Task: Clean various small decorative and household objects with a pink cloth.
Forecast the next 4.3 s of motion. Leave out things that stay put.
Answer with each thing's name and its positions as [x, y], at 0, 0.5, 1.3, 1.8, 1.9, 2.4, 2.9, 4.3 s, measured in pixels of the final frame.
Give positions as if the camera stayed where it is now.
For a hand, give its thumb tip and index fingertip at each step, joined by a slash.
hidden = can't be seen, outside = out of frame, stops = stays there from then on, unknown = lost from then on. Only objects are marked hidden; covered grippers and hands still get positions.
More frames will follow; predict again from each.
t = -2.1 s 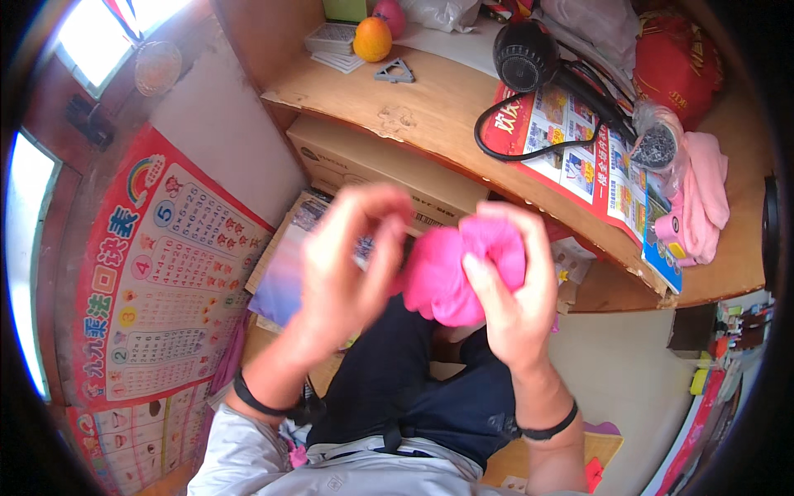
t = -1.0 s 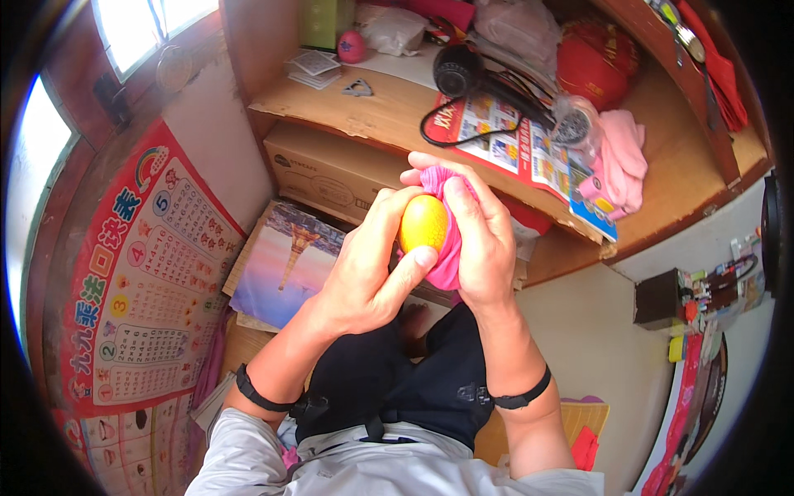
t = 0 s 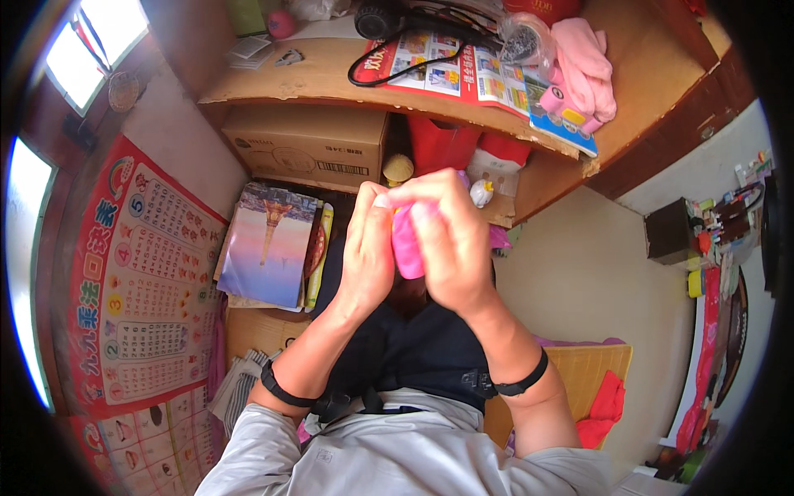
pink cloth: [409, 242] [422, 244] [443, 264] [420, 280] [422, 266] [420, 243] [426, 223] [444, 254]
yellow plastic egg: [396, 217] [401, 225] [418, 242] [414, 260] [415, 259] [396, 230] [397, 216] [414, 230]
left hand: [382, 195]/[401, 208] [379, 186]/[406, 202] [408, 225]/[408, 219] [405, 233]/[410, 249] [403, 229]/[410, 250] [410, 210]/[417, 227] [401, 197]/[402, 211] [426, 245]/[409, 215]
right hand: [418, 202]/[404, 186] [419, 244]/[415, 193] [427, 266]/[431, 221] [422, 277]/[425, 245] [418, 275]/[422, 244] [418, 214]/[427, 215] [418, 187]/[425, 183] [426, 232]/[424, 208]

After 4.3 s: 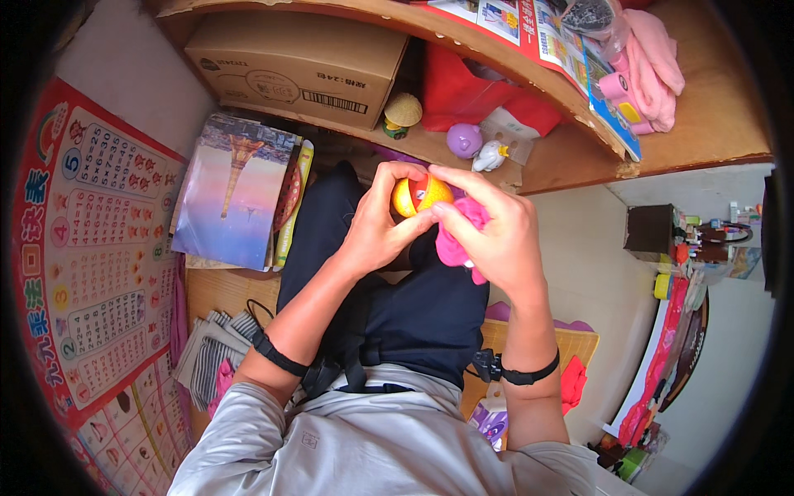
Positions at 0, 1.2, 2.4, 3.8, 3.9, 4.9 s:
pink cloth: [459, 236] [466, 280] [465, 243] [467, 275] [468, 275] [484, 263]
yellow plastic egg: [422, 196] [443, 235] [439, 243] [457, 261] [457, 262] [462, 284]
left hand: [429, 212]/[414, 173] [452, 246]/[438, 194] [455, 282]/[453, 207] [393, 212]/[455, 249] [389, 210]/[451, 248] [437, 229]/[456, 238]
right hand: [440, 204]/[441, 173] [459, 246]/[467, 202] [473, 261]/[475, 215] [442, 282]/[484, 226] [437, 284]/[481, 229] [486, 248]/[485, 225]

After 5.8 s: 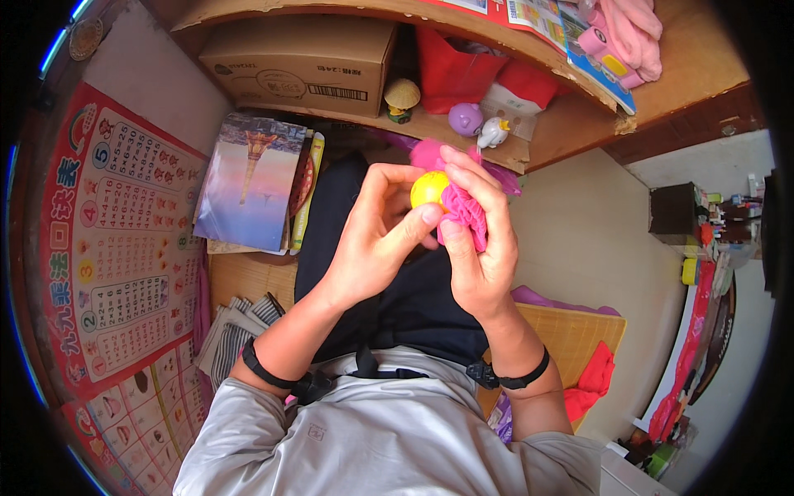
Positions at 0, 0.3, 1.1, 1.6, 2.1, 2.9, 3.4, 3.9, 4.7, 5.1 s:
pink cloth: [462, 205] [476, 195] [402, 278] [271, 270] [297, 276] outside [307, 11] outside [379, 122] [376, 158]
yellow plastic egg: [431, 192] [448, 216] [327, 237] [239, 279] [217, 274] [144, 255] [144, 255] [144, 255] hidden hidden
pink plastic egg: hidden hidden hidden hidden outside outside outside outside [335, 147] hidden
left hand: [436, 206]/[420, 166] [442, 246]/[452, 183] [354, 263]/[338, 206] [258, 294]/[234, 252] [255, 303]/[237, 278] outside outside outside [319, 161]/[332, 88] [318, 125]/[366, 104]
right hand: [445, 211]/[454, 165] [475, 178]/[445, 151] [385, 221]/[371, 216] [249, 271]/[247, 249] [254, 294]/[244, 280] outside outside outside [360, 125]/[339, 21] [344, 161]/[373, 79]

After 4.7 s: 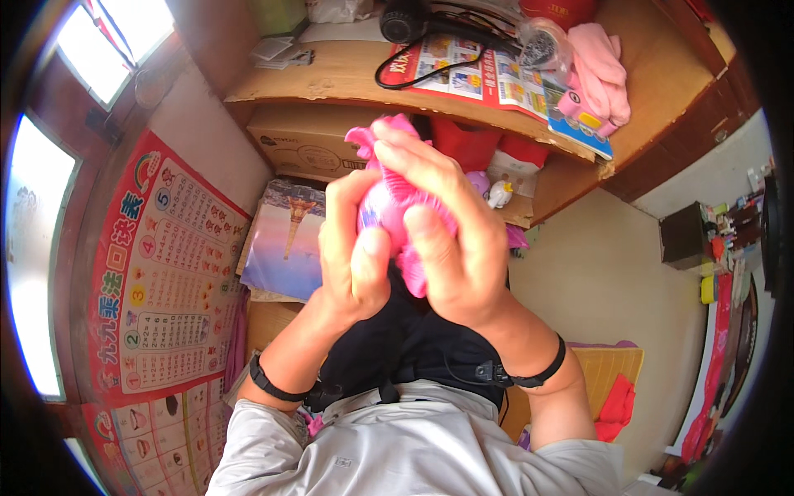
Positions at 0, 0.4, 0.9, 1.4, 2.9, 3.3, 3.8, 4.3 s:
pink cloth: [413, 205] [409, 225] [410, 222] [409, 231] [412, 258] [408, 254] [428, 237] [423, 247]
left hand: [376, 226]/[376, 176] [364, 200]/[397, 184] [387, 185]/[405, 189] [363, 186]/[388, 200] [382, 209]/[417, 210] [371, 201]/[417, 215] [382, 205]/[433, 225] [376, 203]/[420, 221]
right hand: [402, 206]/[388, 144] [389, 226]/[406, 175] [390, 232]/[411, 176] [385, 230]/[406, 199] [395, 260]/[405, 215] [394, 270]/[399, 215] [414, 228]/[419, 204] [419, 238]/[414, 210]

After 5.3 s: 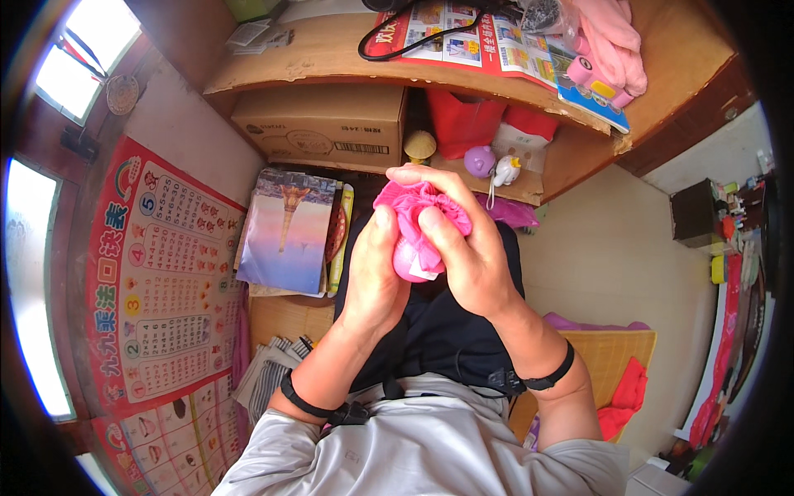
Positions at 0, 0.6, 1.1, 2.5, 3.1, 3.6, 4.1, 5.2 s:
pink cloth: [422, 213] [458, 198] [412, 231] [409, 234] [441, 216] [426, 239] [448, 218] [451, 198]
pink plastic egg: [413, 259] [417, 246] hidden hidden [393, 248] [407, 260] [414, 218] [442, 257]
left hand: [371, 200]/[421, 189] [390, 202]/[428, 205] [365, 201]/[402, 184] [361, 192]/[399, 198] [343, 186]/[398, 221] [387, 233]/[397, 239] [374, 197]/[396, 185] [480, 296]/[429, 209]
right hand: [418, 211]/[407, 175] [457, 179]/[443, 158] [425, 246]/[419, 173] [407, 243]/[418, 201] [444, 214]/[438, 178] [425, 205]/[412, 215] [420, 230]/[431, 176] [444, 189]/[438, 187]

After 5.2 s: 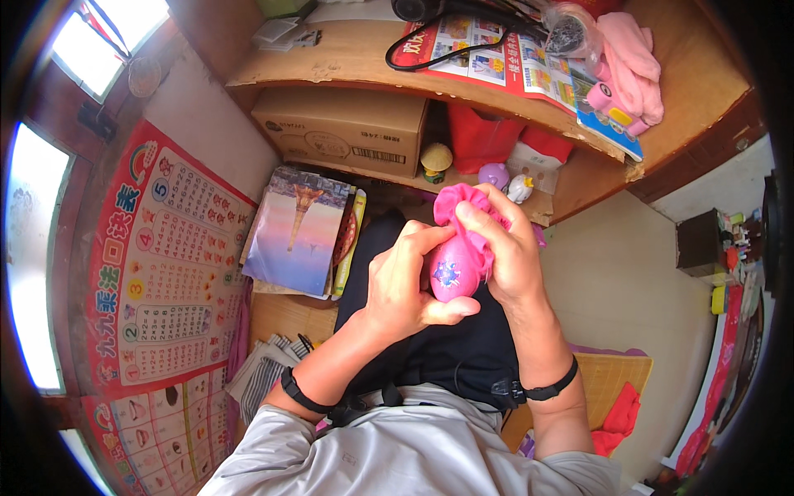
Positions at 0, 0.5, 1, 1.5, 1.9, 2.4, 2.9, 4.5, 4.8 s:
pink cloth: [466, 213] [456, 244] [469, 237] [445, 261] [389, 309] [374, 309] [393, 298] [339, 4] [348, 13]
yellow plastic egg: hidden hidden hidden hidden [296, 349] [296, 349] [298, 337] hidden [324, 5]
pink plastic egg: [453, 270] [427, 244] [445, 250] [423, 268] [363, 296] hidden hidden [311, 17] [316, 14]
left hand: [487, 311]/[444, 222] [434, 242]/[425, 217] [479, 279]/[433, 214] [439, 280]/[414, 247] [375, 307]/[348, 280] [318, 352]/[317, 330] [308, 350]/[301, 327] [310, 22]/[298, 1] [317, 19]/[304, 9]
right hand: [461, 203]/[454, 201] [453, 223]/[453, 205] [470, 209]/[440, 209] [449, 225]/[430, 231] [376, 276]/[366, 290] [362, 298]/[363, 295] [381, 288]/[382, 286] [318, 1]/outside [332, 7]/outside

